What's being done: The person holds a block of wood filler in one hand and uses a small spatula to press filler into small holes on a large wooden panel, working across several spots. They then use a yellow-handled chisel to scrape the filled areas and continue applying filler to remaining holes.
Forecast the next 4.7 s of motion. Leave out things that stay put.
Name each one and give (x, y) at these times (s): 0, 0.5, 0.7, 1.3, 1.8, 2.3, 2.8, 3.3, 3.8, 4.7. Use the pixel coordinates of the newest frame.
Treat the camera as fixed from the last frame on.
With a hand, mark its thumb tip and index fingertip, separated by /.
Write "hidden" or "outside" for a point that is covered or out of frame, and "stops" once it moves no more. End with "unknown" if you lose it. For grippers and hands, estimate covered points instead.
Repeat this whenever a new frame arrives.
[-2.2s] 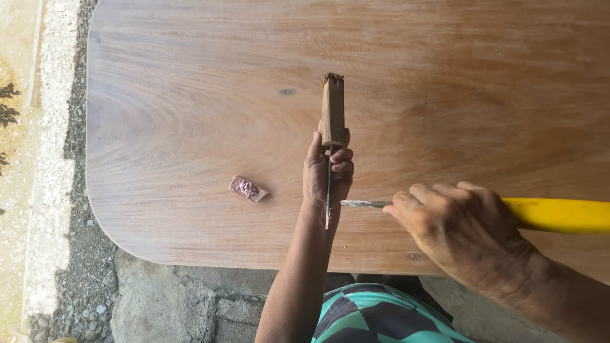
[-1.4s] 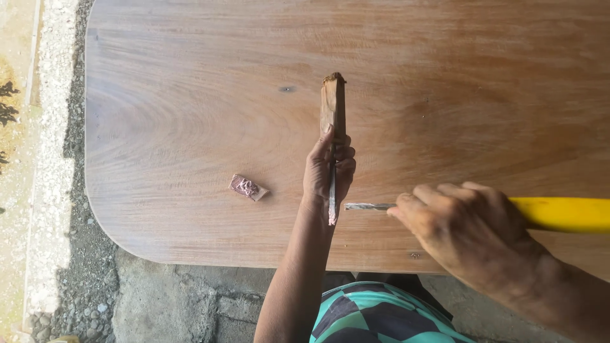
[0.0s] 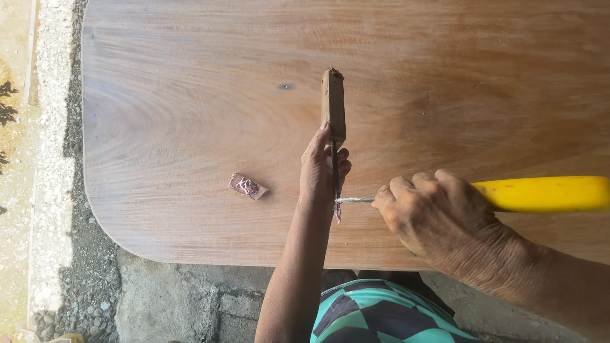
wooden-handled chisel: (335, 136) (323, 137) (322, 137) (317, 137) (326, 141) (320, 139) (326, 141) (305, 149) (341, 157) (319, 154)
yellow-handled chisel: (494, 195) (491, 207) (490, 195) (482, 211) (487, 191) (501, 203) (481, 200) (433, 222) (438, 197) (443, 207)
left hand: (323, 126)/(331, 129) (312, 126)/(323, 133) (305, 127)/(322, 138) (301, 127)/(325, 122) (313, 131)/(338, 121) (305, 133)/(319, 144) (323, 129)/(320, 126) (293, 144)/(310, 143) (328, 148)/(345, 155) (305, 142)/(328, 156)
right hand: (399, 198)/(408, 198) (400, 215)/(410, 219) (400, 198)/(405, 203) (391, 229)/(401, 229) (392, 200)/(394, 190) (400, 220)/(405, 217) (399, 210)/(408, 215) (406, 224)/(398, 207) (394, 222)/(381, 205) (437, 201)/(418, 190)

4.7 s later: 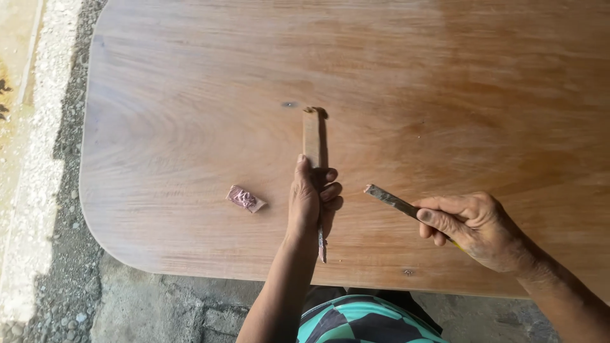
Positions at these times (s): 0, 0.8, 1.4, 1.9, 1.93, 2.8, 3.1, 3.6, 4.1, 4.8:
wooden-handled chisel: (316, 169) (322, 159) (234, 193) (159, 219) (159, 218) (161, 212) stops
yellow-handled chisel: (434, 225) (451, 248) (449, 252) (345, 133) (341, 130) (329, 120) (318, 108) (312, 110) (329, 107) (315, 119)
left hand: (304, 156)/(325, 170) (329, 167)/(333, 150) (253, 195)/(247, 181) (137, 232)/(155, 201) (138, 230)/(155, 200) (143, 223)/(164, 198) (146, 220)/(166, 195) (144, 218)/(165, 194) stops
right hand: (428, 218)/(410, 207) (419, 219)/(406, 233) (440, 219)/(415, 220) (326, 129)/(321, 116) (323, 127)/(317, 114) (317, 119)/(316, 110) (313, 111)/(308, 100) (305, 106)/(305, 109) (320, 110)/(317, 106) (315, 121)/(312, 106)

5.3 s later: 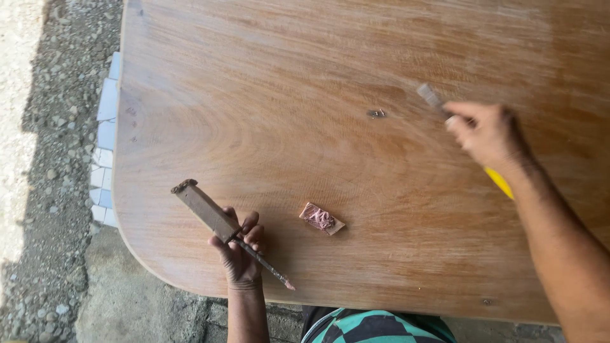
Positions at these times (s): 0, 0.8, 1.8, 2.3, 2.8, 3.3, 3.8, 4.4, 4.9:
wooden-handled chisel: (228, 231) (298, 223) (419, 226) (432, 220) (418, 266) (413, 273) (389, 267) (388, 272) (376, 266)
yellow-handled chisel: (471, 145) (541, 41) outside hidden hidden hidden hidden hidden hidden
small wood block with pink filler: (322, 218) (322, 218) (322, 218) (322, 218) (326, 223) (333, 234) (341, 210) (325, 218) (323, 219)
left hand: (210, 242)/(231, 210) (295, 235)/(293, 211) (357, 253)/(360, 243) (286, 237)/(286, 214) (315, 237)/(310, 211) (316, 248)/(317, 215) (334, 230)/(321, 193) (327, 249)/(323, 194) (303, 254)/(326, 198)
right hand: (454, 123)/(449, 111) (527, 45)/(536, 34) (412, 191)/(398, 182) (419, 188)/(407, 183) (398, 231)/(387, 230) (398, 238)/(380, 233) (387, 226)/(372, 218) (378, 236)/(366, 229) (360, 242)/(356, 231)

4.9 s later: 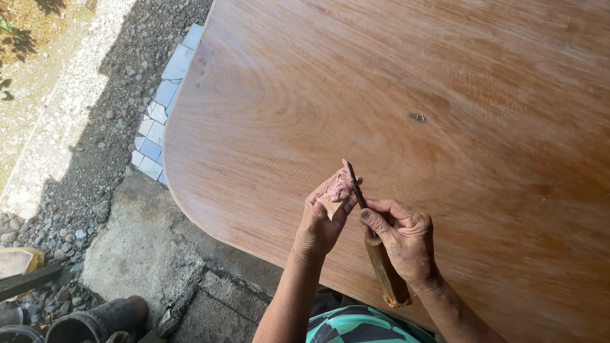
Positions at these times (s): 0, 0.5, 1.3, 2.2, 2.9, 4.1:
wooden-handled chisel: (374, 241) (373, 221) (410, 225) (414, 234) (520, 219) (482, 155)
small wood block with pink filler: (336, 190) (330, 199) (326, 204) (325, 198) (340, 204) (299, 175)
left hand: (311, 205)/(344, 172) (308, 207)/(344, 174) (299, 214)/(338, 179) (295, 206)/(334, 173) (325, 205)/(352, 184) (268, 173)/(312, 159)
right hand: (366, 214)/(364, 206) (365, 227)/(368, 212) (409, 229)/(400, 218) (412, 236)/(413, 222) (405, 217)/(424, 215) (451, 145)/(457, 138)

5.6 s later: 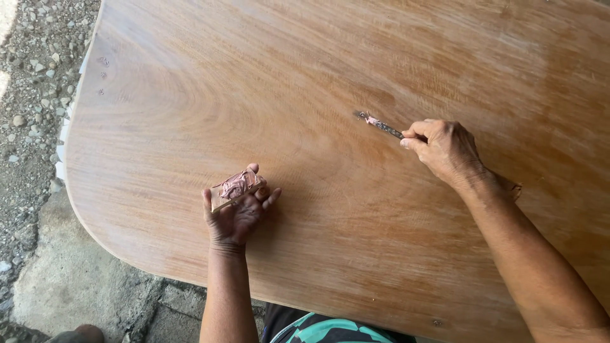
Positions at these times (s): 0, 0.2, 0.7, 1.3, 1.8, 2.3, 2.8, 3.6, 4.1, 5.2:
wooden-handled chisel: (439, 153) (432, 149) (441, 148) (488, 123) (435, 141) (444, 141) (448, 145) (401, 182) (359, 188) (350, 188)
small wood block with pink filler: (236, 189) (236, 189) (236, 188) (237, 188) (237, 187) (237, 186) (236, 186) (236, 184) (232, 149) (240, 145)
left hand: (201, 188)/(254, 165) (201, 189)/(255, 165) (200, 188)/(254, 165) (200, 188)/(254, 164) (201, 187)/(255, 163) (201, 186)/(254, 163) (201, 185)/(254, 162) (200, 185)/(253, 163) (198, 137)/(259, 135) (209, 128)/(267, 139)
right hand: (403, 143)/(407, 140) (399, 142)/(402, 130) (397, 138)/(399, 129) (409, 118)/(423, 125) (397, 134)/(398, 123) (401, 133)/(402, 123) (403, 135)/(405, 127) (384, 151)/(385, 145) (358, 150)/(363, 149) (354, 147)/(359, 149)

